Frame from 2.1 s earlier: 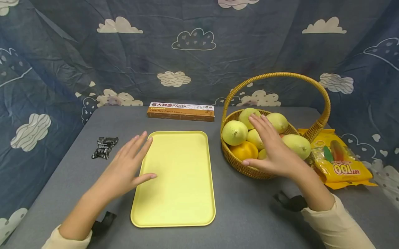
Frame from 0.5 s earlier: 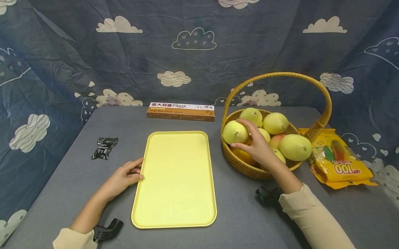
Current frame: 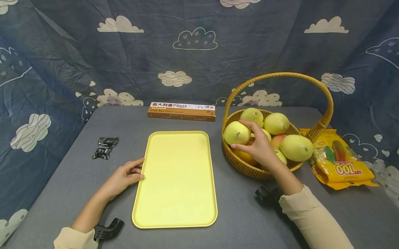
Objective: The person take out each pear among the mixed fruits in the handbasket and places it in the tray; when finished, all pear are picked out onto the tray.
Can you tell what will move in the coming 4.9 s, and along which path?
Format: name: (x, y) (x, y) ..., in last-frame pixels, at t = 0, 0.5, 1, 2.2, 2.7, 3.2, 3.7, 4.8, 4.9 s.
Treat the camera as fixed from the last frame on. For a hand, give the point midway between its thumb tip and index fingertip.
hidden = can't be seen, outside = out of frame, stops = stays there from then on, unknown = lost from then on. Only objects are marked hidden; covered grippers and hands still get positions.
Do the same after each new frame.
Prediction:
yellow-green pear: (237, 134) (223, 130) (181, 137) (168, 137) stops
right hand: (241, 133) (228, 128) (187, 133) (173, 131) (190, 133) (242, 139) (290, 138) (301, 145) (302, 146)

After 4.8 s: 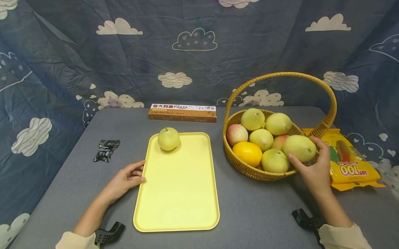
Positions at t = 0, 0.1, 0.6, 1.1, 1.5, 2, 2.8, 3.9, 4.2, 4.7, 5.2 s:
yellow-green pear: (299, 149) (300, 149) (300, 149) (301, 150) (270, 151) (200, 133) (191, 139) stops
right hand: (304, 146) (304, 147) (304, 147) (306, 147) (274, 148) (205, 129) (194, 134) (205, 136) (231, 132) (256, 99) (259, 102)

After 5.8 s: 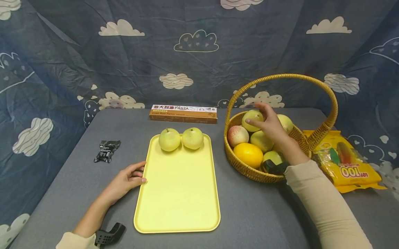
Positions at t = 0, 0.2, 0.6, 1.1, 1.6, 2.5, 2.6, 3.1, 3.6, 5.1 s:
yellow-green pear: (252, 121) (253, 120) (253, 121) (252, 120) (254, 115) (209, 143) (196, 147) (171, 161) (169, 164) (169, 164)
right hand: (256, 111) (255, 113) (256, 114) (255, 116) (257, 109) (209, 140) (196, 143) (173, 157) (172, 159) (283, 123)

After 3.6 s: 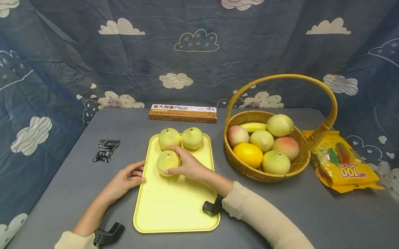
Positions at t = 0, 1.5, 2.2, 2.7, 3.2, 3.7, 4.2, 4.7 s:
yellow-green pear: (280, 125) (280, 125) (280, 125) (278, 126) (278, 126) (282, 128) (251, 142) (205, 162)
right hand: (172, 159) (283, 124) (284, 123) (282, 123) (281, 123) (285, 124) (254, 138) (209, 158)

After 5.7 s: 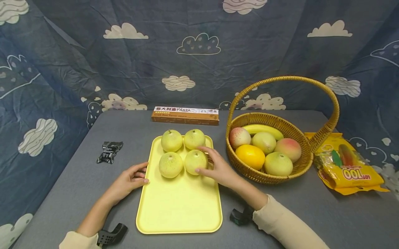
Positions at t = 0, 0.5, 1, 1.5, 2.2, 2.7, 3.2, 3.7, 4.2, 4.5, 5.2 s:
yellow-green pear: (279, 165) (279, 165) (279, 165) (279, 165) (276, 163) (278, 162) (262, 160) (205, 195) (178, 204) (171, 198) (169, 196)
right hand: (203, 158) (250, 150) (282, 151) (278, 155) (275, 161) (277, 159) (262, 159) (205, 194) (179, 201) (172, 196) (182, 186)

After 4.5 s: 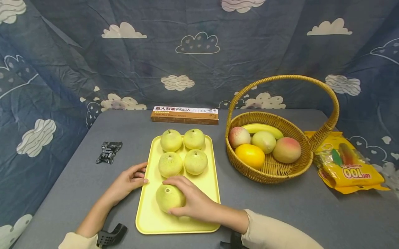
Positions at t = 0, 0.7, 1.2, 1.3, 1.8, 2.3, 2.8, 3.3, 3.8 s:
right hand: (171, 196) (182, 186) (246, 148) (256, 142) (273, 136) (269, 141) (267, 144) (267, 142) (270, 132)

